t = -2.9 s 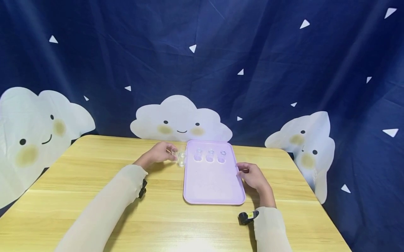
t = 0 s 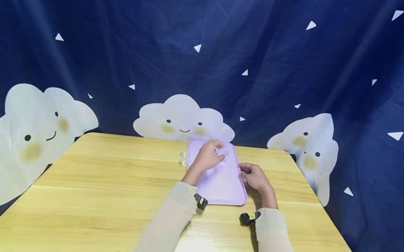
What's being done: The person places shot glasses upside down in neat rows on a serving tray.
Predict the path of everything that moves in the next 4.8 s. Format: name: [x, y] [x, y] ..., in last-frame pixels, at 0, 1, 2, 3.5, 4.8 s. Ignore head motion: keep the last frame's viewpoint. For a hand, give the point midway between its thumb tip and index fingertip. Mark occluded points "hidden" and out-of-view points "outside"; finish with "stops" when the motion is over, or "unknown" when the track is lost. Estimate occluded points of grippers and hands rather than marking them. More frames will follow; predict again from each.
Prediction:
clear shot glass: [218, 152] [218, 157] [219, 157] [226, 163] [227, 167]
left hand: [223, 152] [222, 156] [221, 157] [230, 164] [228, 163]

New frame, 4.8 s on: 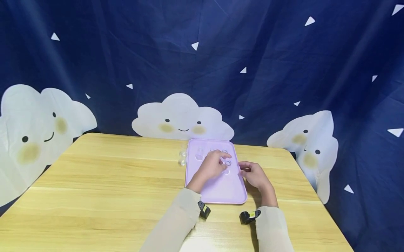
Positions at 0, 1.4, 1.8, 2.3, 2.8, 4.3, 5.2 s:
clear shot glass: [182, 160] [182, 160] [182, 160] [182, 160] [183, 158] [186, 158] [194, 160]
left hand: [228, 162] [192, 146] [183, 151] [181, 157] [182, 159] [188, 160] [198, 164]

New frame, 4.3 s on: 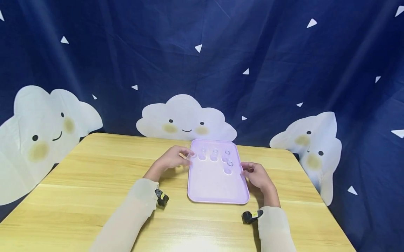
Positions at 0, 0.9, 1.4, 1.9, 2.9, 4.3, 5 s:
clear shot glass: [189, 157] [197, 160] [204, 159] [210, 163] [214, 162] [216, 166] [216, 167]
left hand: [191, 160] [200, 163] [205, 164] [211, 166] [216, 161] [219, 165] [194, 144]

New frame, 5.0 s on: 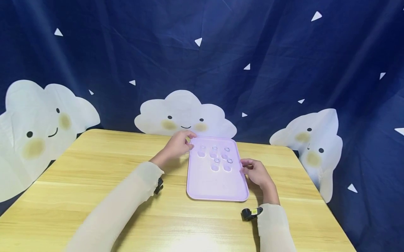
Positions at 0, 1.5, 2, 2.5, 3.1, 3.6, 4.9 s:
clear shot glass: hidden [186, 147] [187, 145] [189, 150] [189, 152] [193, 154] [203, 159]
left hand: [194, 142] [186, 150] [189, 147] [193, 153] [192, 154] [194, 155] [204, 159]

